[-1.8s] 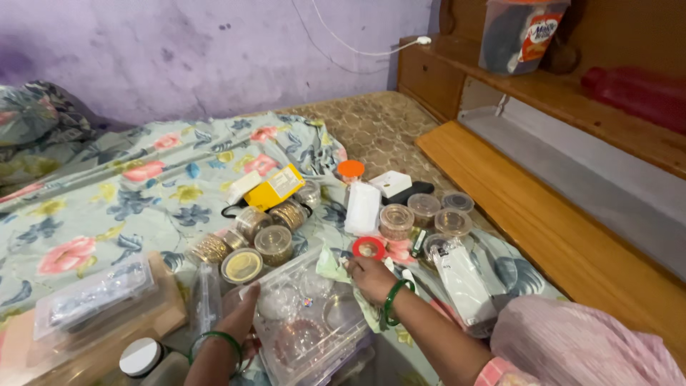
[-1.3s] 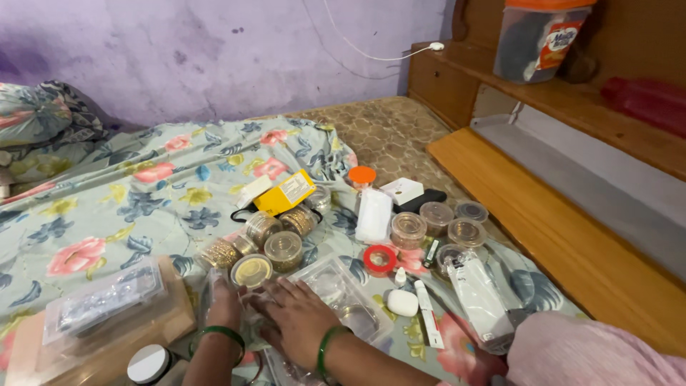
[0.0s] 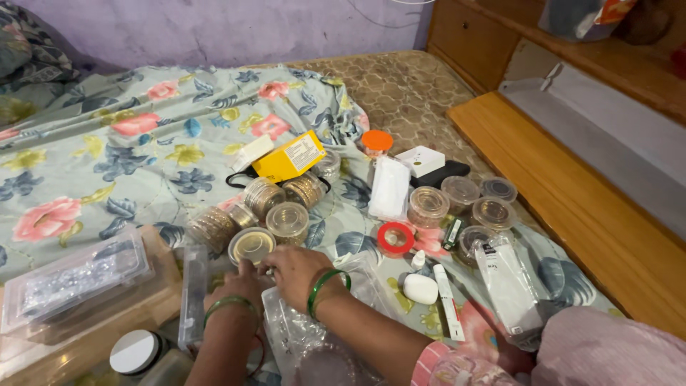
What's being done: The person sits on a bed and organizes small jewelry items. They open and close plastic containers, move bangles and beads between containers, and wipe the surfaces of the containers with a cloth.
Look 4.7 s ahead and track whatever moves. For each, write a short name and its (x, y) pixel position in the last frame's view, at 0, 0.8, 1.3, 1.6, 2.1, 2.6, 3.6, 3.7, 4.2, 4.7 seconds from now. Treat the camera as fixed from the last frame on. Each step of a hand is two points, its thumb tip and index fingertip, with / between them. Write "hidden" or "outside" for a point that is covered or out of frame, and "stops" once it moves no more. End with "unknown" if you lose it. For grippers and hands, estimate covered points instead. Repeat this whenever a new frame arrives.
pale green cloth: hidden (307, 241) (310, 219) (322, 209) (348, 189) (349, 191) (350, 194) (359, 248) (344, 204) (344, 206)
small clear round bangle container: hidden (282, 235) (298, 242) (288, 224) (324, 215) (359, 219) (320, 201) (319, 226) (315, 223) (315, 211)
left hand: (260, 297)/(247, 268) (259, 218)/(275, 224) (274, 225)/(315, 230) (280, 221)/(312, 218) (305, 184)/(330, 196) (320, 191)/(349, 178) (276, 189)/(280, 197) (289, 192)/(302, 200) (288, 197)/(283, 201) (273, 199)/(274, 201)
right hand: (276, 271)/(266, 271) (316, 205)/(303, 200) (311, 233)/(313, 202) (304, 242)/(300, 209) (326, 217)/(340, 185) (399, 185)/(372, 186) (330, 186)/(329, 175) (328, 190)/(322, 186) (325, 197)/(323, 191) (328, 194)/(330, 185)

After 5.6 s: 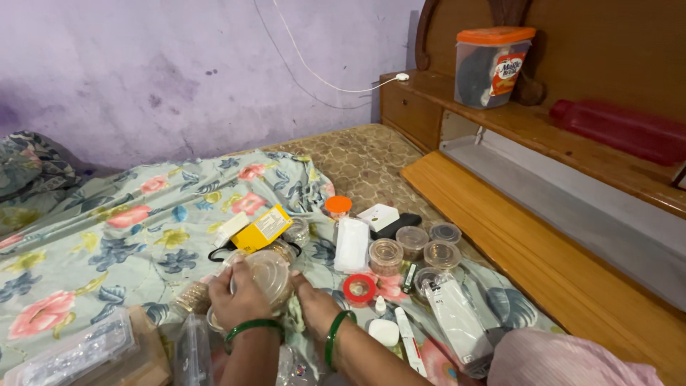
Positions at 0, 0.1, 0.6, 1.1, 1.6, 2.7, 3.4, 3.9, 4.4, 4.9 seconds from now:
pale green cloth: (296, 311) (307, 313) (358, 317) hidden hidden (252, 320) (282, 271) (252, 322) (250, 326) hidden
small clear round bangle container: (265, 279) (264, 283) (323, 301) (361, 311) hidden (355, 314) stops
round bangle container with yellowish lid: (224, 313) (224, 313) (224, 313) (224, 313) (224, 313) (245, 303) (262, 301) (258, 338) (257, 339) hidden
left hand: (238, 259)/(235, 268) (236, 265)/(233, 272) (295, 269)/(302, 274) (322, 269)/(344, 276) (282, 277)/(295, 273) (245, 326)/(227, 300) (286, 338)/(254, 291) (287, 341)/(248, 305) (288, 346)/(251, 306) (290, 338)/(253, 318)
right hand: (297, 269)/(284, 297) (304, 268)/(301, 290) (330, 280)/(334, 279) (371, 304)/(387, 290) (315, 294)/(311, 278) (252, 330)/(255, 313) (278, 275)/(282, 261) (265, 337)/(257, 320) (268, 332)/(245, 324) (239, 329)/(240, 298)

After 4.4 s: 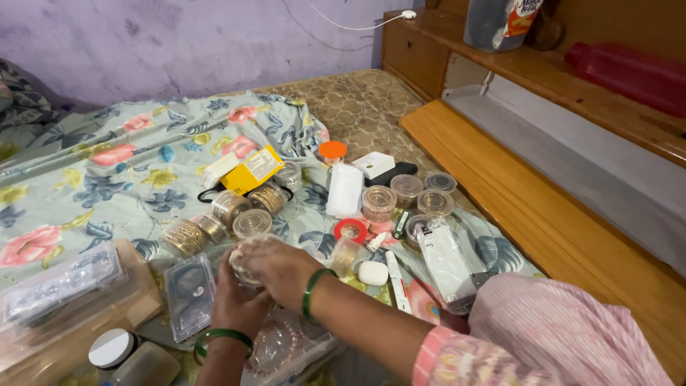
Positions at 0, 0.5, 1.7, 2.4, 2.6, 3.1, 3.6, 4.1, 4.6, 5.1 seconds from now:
pale green cloth: (240, 261) hidden (297, 237) (314, 249) (300, 239) (343, 231) hidden hidden hidden hidden
round bangle container with yellowish lid: (247, 270) hidden (272, 229) (287, 219) (284, 221) (317, 226) (338, 225) (303, 225) (275, 250) (275, 250)
left hand: (279, 282)/(242, 243) (282, 275)/(245, 255) (273, 217)/(271, 218) (263, 193)/(270, 186) (279, 208)/(260, 193) (305, 201)/(305, 202) (354, 240)/(332, 197) (288, 237)/(278, 220) (248, 229)/(245, 231) (256, 228)/(239, 230)
right hand: (259, 267)/(235, 258) (229, 263)/(229, 234) (297, 202)/(281, 217) (295, 202)/(265, 204) (303, 203)/(276, 208) (358, 198)/(349, 209) (339, 215)/(346, 229) (309, 220)/(331, 216) (274, 239)/(267, 225) (266, 253)/(257, 235)

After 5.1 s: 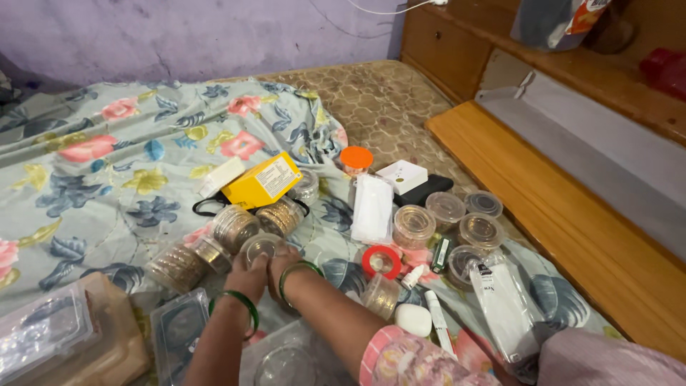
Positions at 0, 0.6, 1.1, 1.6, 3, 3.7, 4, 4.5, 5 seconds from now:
pale green cloth: hidden (271, 260) (257, 206) (300, 202) (275, 215) (302, 268) (310, 284) (324, 310) (281, 254)
clear round container of gold bangles: (262, 252) (252, 268) (248, 242) (271, 247) (295, 269) (309, 300) (314, 312) (293, 310) (266, 310)
left hand: (263, 253)/(241, 251) (246, 266)/(233, 277) (243, 240)/(242, 254) (274, 256)/(244, 232) (315, 295)/(266, 259) (331, 317)/(283, 273) (345, 329)/(302, 267) (338, 344)/(294, 293) (241, 276)/(218, 273)
right hand: (275, 285)/(263, 260) (276, 271)/(267, 255) (255, 218)/(261, 202) (308, 198)/(304, 188) (296, 204)/(281, 206) (276, 237)/(277, 243) (295, 247)/(272, 264) (286, 245)/(273, 257) (305, 238)/(282, 238)

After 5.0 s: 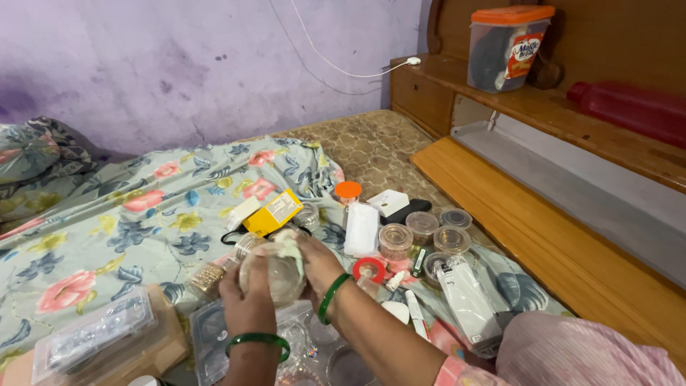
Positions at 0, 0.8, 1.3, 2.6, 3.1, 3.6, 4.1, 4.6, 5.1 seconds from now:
pale green cloth: (283, 247) (297, 237) (316, 270) (282, 293) (341, 256) (347, 260) (352, 263) (242, 292) (236, 292)
clear round container of gold bangles: (271, 276) (295, 267) (293, 279) (259, 270) (315, 254) (326, 261) (339, 266) stops
flat clear case with blue bangles: (211, 341) (211, 341) (211, 341) (211, 341) (211, 341) (211, 341) (211, 341) (210, 309) (177, 307)
left hand: (256, 257)/(243, 261) (284, 252)/(264, 234) (299, 255)/(278, 246) (253, 260)/(239, 267) (239, 270)/(263, 267) (309, 288)/(290, 276) (317, 288)/(297, 289) (250, 312)/(243, 309) (234, 351)/(211, 358)
right hand: (298, 233)/(285, 237) (310, 241)/(287, 240) (314, 256)/(297, 252) (273, 312)/(290, 263) (320, 262)/(342, 246) (330, 267)/(358, 255) (346, 266)/(358, 259) (243, 292)/(242, 277) (237, 371)/(228, 343)

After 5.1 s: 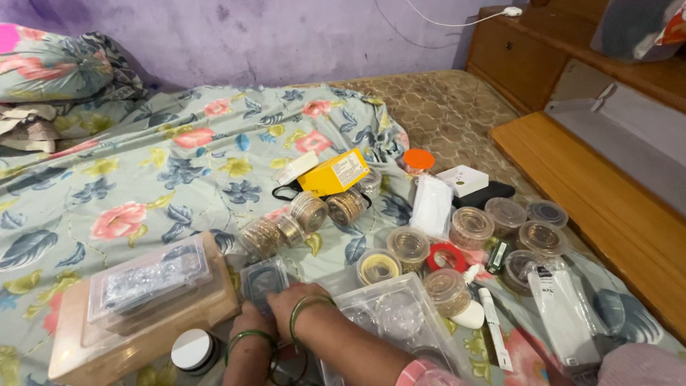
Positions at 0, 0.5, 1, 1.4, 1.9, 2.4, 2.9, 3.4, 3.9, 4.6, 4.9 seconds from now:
pale green cloth: (295, 256) (290, 256) (285, 257) (290, 271) (318, 285) (332, 295) (322, 279) (317, 276) (311, 274) (342, 232) (355, 215)
flat clear case with blue bangles: (265, 285) (275, 288) (266, 271) (375, 293) (433, 333) (433, 325) (421, 311) (412, 332) (442, 325) (419, 328) (425, 292)
left hand: (277, 309)/(253, 310) (271, 304)/(253, 309) (242, 275)/(230, 268) (286, 275)/(284, 269) (316, 294)/(321, 289) (316, 288)/(319, 289) (312, 292)/(314, 288) (361, 300)/(333, 298) (343, 298)/(323, 273) (361, 301)/(338, 280) (362, 277)/(338, 262)
right hand: (288, 337)/(278, 305) (294, 311)/(281, 293) (289, 257)/(284, 252) (305, 279)/(290, 251) (343, 307)/(325, 274) (346, 315)/(335, 280) (336, 290)/(331, 266) (387, 240)/(374, 213) (326, 270)/(302, 247) (381, 216)/(367, 207) (364, 210)/(357, 204)

